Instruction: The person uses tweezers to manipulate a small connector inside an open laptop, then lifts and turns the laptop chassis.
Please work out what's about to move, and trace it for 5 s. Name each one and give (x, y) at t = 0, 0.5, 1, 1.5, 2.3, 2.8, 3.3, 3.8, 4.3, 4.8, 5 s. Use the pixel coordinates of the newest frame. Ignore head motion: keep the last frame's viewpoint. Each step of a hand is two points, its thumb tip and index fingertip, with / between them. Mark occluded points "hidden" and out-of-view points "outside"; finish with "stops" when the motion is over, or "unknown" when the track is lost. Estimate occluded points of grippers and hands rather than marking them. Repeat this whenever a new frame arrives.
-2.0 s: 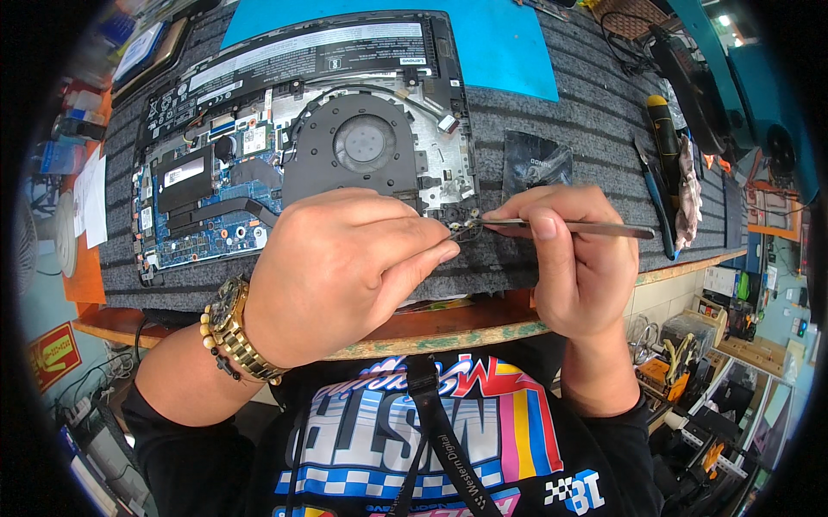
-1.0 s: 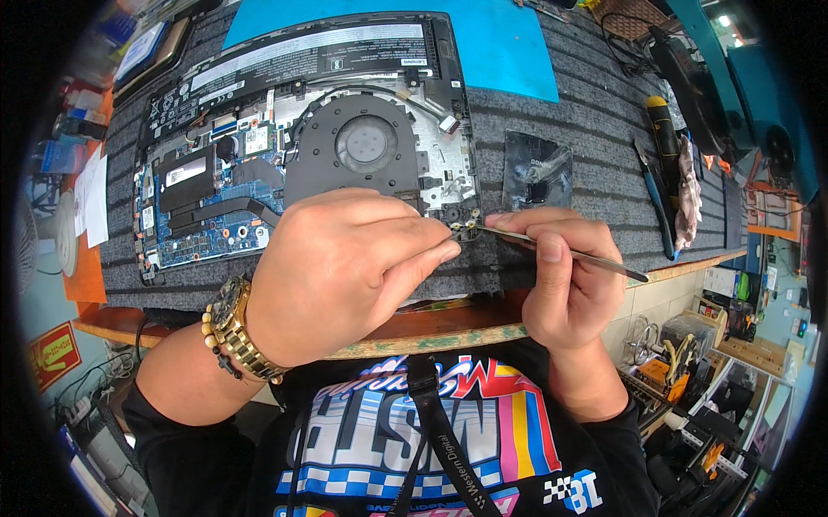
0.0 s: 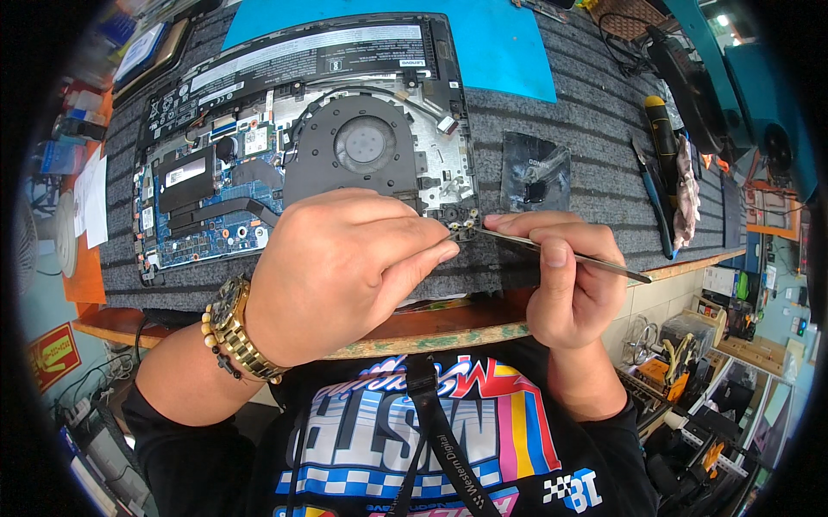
flat silver tweezers: (564, 253) (560, 249) (556, 252) (552, 263) (554, 261) (556, 259) (553, 257) (557, 259) (572, 275) (606, 261) (618, 270)
right hand: (539, 235)/(529, 235) (532, 231)/(525, 232) (524, 235)/(521, 235) (515, 243)/(518, 242) (517, 238)/(520, 237) (525, 237)/(521, 238) (520, 237)/(518, 234) (523, 238)/(520, 239) (556, 264)/(546, 257) (597, 261)/(606, 249) (600, 260)/(605, 255)

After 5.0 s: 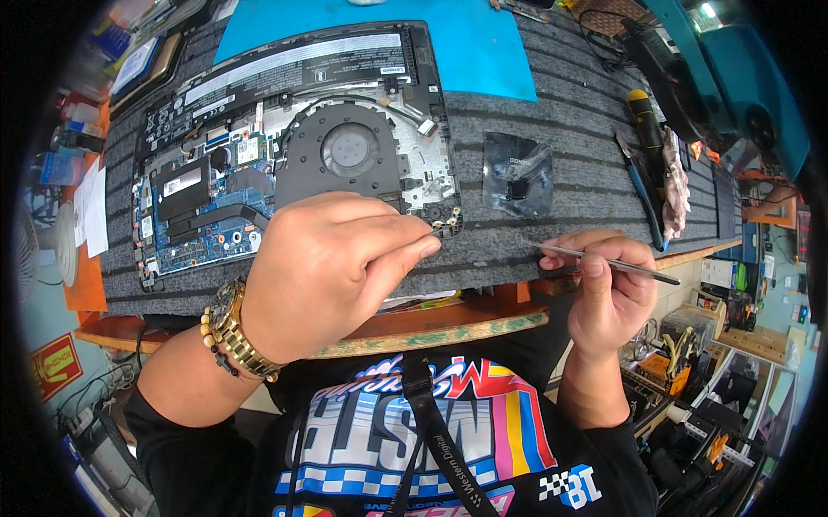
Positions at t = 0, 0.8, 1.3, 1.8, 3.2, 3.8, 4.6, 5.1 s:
flat silver tweezers: (604, 262) (607, 241) (566, 244) (558, 243) (552, 251) (587, 242) (545, 226) (542, 227)
right hand: (586, 254)/(590, 248) (585, 236)/(599, 215) (550, 235)/(554, 222) (546, 250)/(545, 229) (536, 262)/(538, 235) (590, 258)/(589, 228) (532, 236)/(539, 214) (528, 234)/(535, 215)

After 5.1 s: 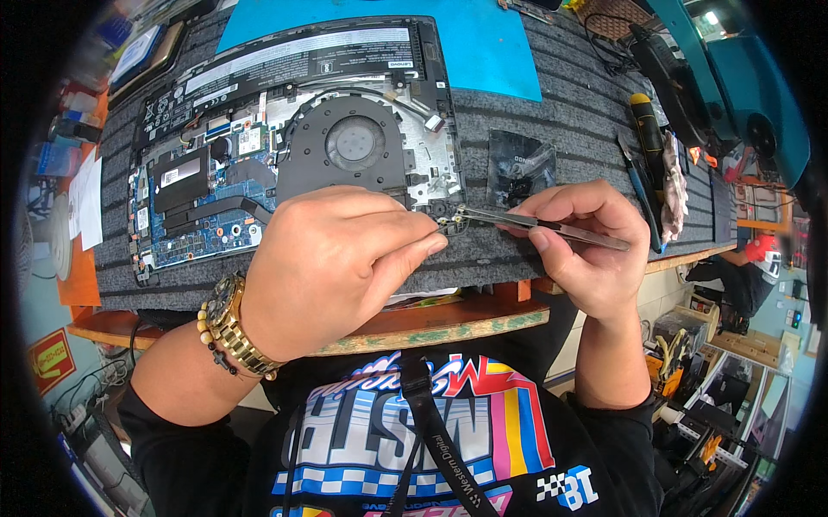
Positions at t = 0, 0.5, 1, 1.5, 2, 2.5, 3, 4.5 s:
flat silver tweezers: (546, 226) (549, 229) (543, 247) (543, 247) (544, 241) (545, 241) (546, 242) (532, 226)
right hand: (531, 232)/(539, 214) (534, 235)/(543, 215) (521, 247)/(528, 229) (511, 246)/(520, 230) (506, 240)/(521, 225) (500, 235)/(516, 222) (500, 236)/(522, 225) (478, 217)/(493, 218)

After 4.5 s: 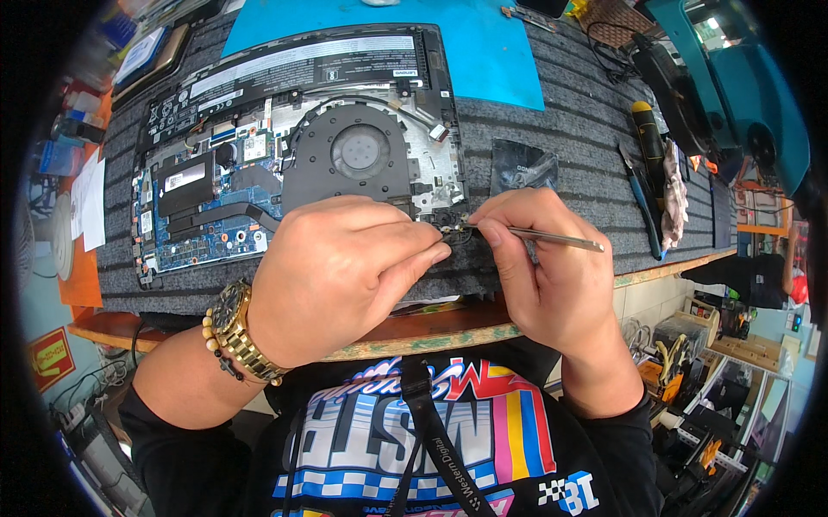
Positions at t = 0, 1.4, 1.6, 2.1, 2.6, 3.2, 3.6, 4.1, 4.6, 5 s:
flat silver tweezers: (534, 235) (534, 221) (542, 223) (548, 226) (545, 233) (544, 233) (547, 237) (570, 256) (573, 234) (557, 225)
left hand: (431, 258)/(423, 248) (433, 261)/(425, 249) (433, 261)/(424, 250) (434, 261)/(428, 249) (434, 263)/(427, 250) (437, 265)/(427, 250) (436, 265)/(426, 251) (435, 272)/(429, 255) stops
right hand: (481, 226)/(496, 227) (482, 217)/(495, 224) (489, 217)/(496, 221) (497, 219)/(500, 221) (495, 225)/(498, 222) (493, 224)/(496, 221) (497, 227)/(499, 224) (532, 247)/(540, 241) (579, 223)/(568, 215) (551, 210)/(537, 207)

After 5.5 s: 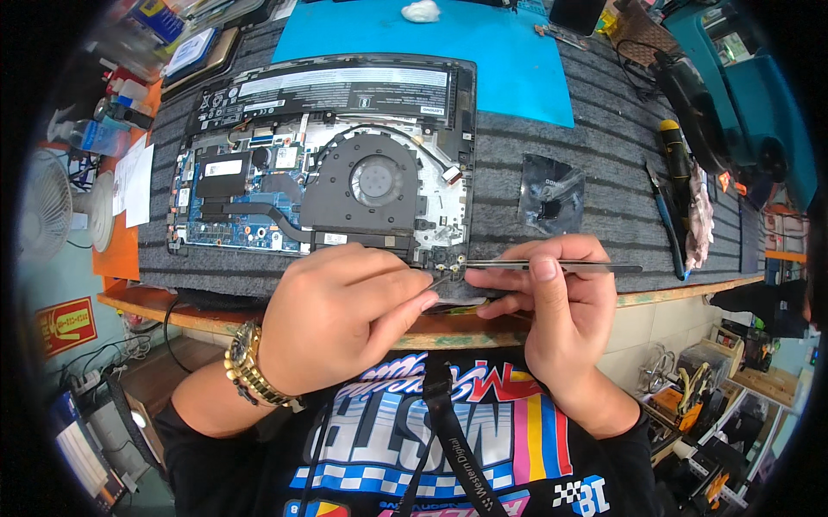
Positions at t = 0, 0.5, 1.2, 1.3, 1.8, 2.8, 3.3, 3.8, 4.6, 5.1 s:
flat silver tweezers: (552, 266) (537, 283) (615, 252) (611, 260) (583, 272) (578, 267) (580, 266) (582, 265) (611, 257) (593, 276)
thin metal pick tool: (437, 282) (401, 320) (394, 311) (394, 312) (392, 311) (393, 309) (393, 309) (395, 307) (396, 303) (402, 305)
left hand: (426, 300)/(423, 285) (419, 309)/(412, 301) (417, 302)/(409, 297) (417, 301)/(410, 296) (414, 302)/(409, 296) (411, 301)/(410, 294) stops
right hand: (537, 256)/(528, 247) (530, 279)/(525, 267) (603, 248)/(612, 236) (596, 251)/(603, 240) (572, 265)/(573, 253) (576, 274)/(572, 249) unknown

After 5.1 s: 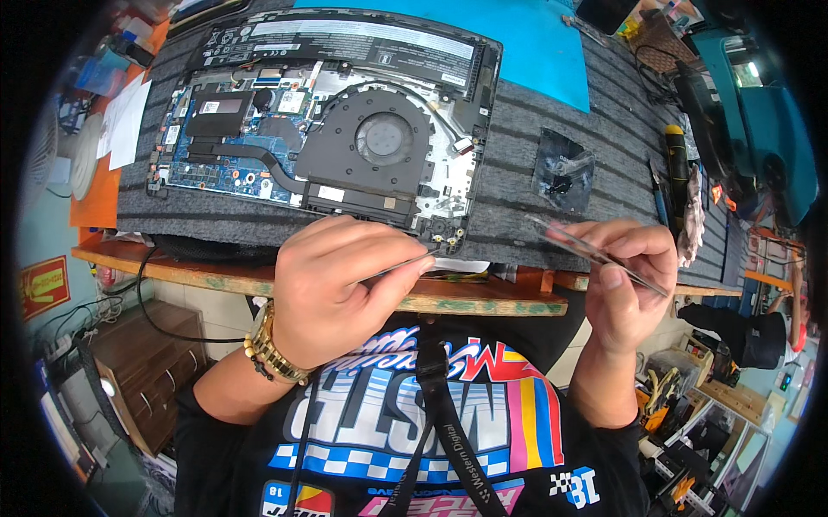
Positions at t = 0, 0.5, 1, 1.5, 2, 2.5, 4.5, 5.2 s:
flat silver tweezers: (598, 256) (550, 237) (539, 235) (541, 236) (549, 247) (542, 237) (528, 245) (531, 248)
right hand: (602, 271)/(617, 251) (542, 245)/(557, 223) (524, 246)/(542, 221) (531, 246)/(539, 223) (534, 250)/(528, 241) (498, 228)/(499, 228) (479, 238)/(486, 236) (479, 241)/(484, 239)

